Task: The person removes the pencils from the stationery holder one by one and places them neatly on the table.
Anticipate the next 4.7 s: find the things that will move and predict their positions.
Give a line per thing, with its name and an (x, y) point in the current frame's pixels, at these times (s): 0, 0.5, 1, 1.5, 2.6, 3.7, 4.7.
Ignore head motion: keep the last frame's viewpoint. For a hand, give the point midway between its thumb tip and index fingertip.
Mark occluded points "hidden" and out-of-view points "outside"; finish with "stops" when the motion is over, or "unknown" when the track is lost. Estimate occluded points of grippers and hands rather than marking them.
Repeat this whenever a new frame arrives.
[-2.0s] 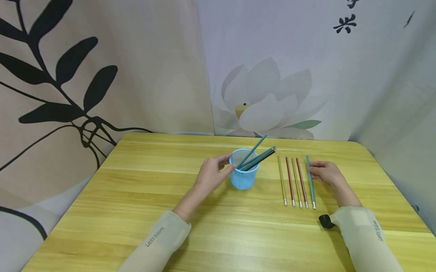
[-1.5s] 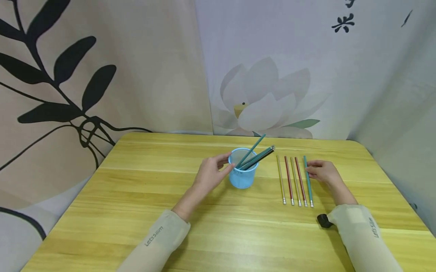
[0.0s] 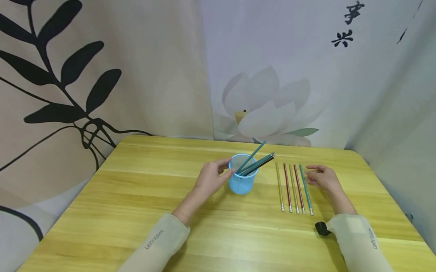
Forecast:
teal pencil: (251, 157) (251, 157) (251, 157) (251, 157) (253, 157) (272, 147) (293, 143)
right hand: (301, 170) (291, 161) (277, 155) (267, 146) (261, 143) (288, 131) (309, 130)

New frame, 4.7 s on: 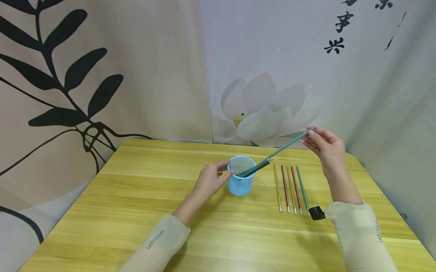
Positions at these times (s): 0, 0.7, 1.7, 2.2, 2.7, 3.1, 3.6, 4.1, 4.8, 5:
teal pencil: (289, 144) (306, 155) (314, 174) (314, 179) (314, 183) (313, 186) stops
right hand: (304, 132) (312, 136) (311, 148) (307, 154) (308, 161) (308, 164) (305, 167) (303, 169) stops

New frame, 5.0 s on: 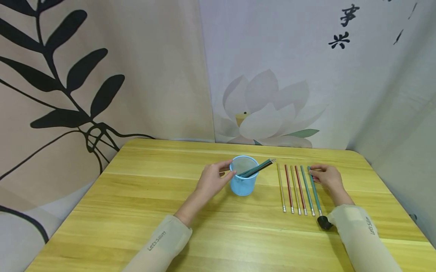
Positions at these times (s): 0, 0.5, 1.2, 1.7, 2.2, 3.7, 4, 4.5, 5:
teal pencil: hidden hidden hidden hidden hidden (256, 167) (259, 165) (264, 161) (271, 155)
right hand: (305, 170) (306, 167) (298, 162) (288, 160) (279, 160) (265, 162) (266, 159) (272, 153) (284, 146)

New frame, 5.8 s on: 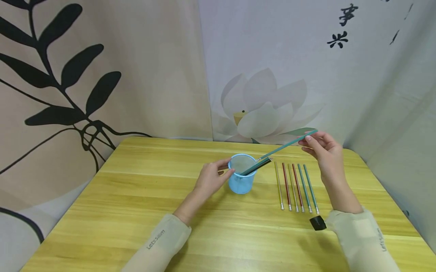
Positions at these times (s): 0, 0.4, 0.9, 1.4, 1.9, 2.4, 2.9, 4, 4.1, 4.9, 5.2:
teal pencil: hidden hidden (305, 144) (317, 147) (329, 156) (334, 163) (331, 171) (329, 182) (328, 182) (323, 186) (322, 185)
right hand: (303, 138) (310, 136) (317, 137) (324, 136) (325, 138) (326, 141) (324, 148) (318, 159) (317, 160) (312, 168) (311, 169)

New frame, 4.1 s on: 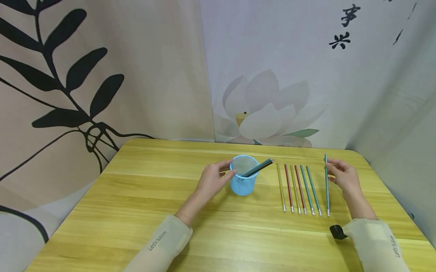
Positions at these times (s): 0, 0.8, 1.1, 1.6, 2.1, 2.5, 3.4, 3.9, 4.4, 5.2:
teal pencil: (327, 185) (323, 189) (322, 188) (323, 189) (322, 189) (318, 185) stops
right hand: (319, 162) (315, 169) (313, 171) (312, 172) (312, 172) (312, 169) (300, 164) (286, 164) (271, 166) (257, 167)

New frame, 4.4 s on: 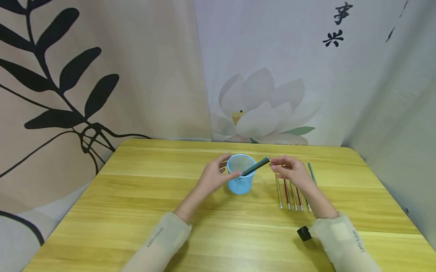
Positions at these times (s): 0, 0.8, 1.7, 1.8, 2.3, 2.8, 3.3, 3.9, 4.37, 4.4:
red pencil: hidden hidden (265, 160) (264, 161) (261, 161) (268, 155) (286, 147) (308, 148) (320, 153) (320, 153)
right hand: (268, 164) (253, 165) (256, 162) (257, 162) (261, 159) (272, 150) (294, 141) (315, 139) (324, 140) (324, 140)

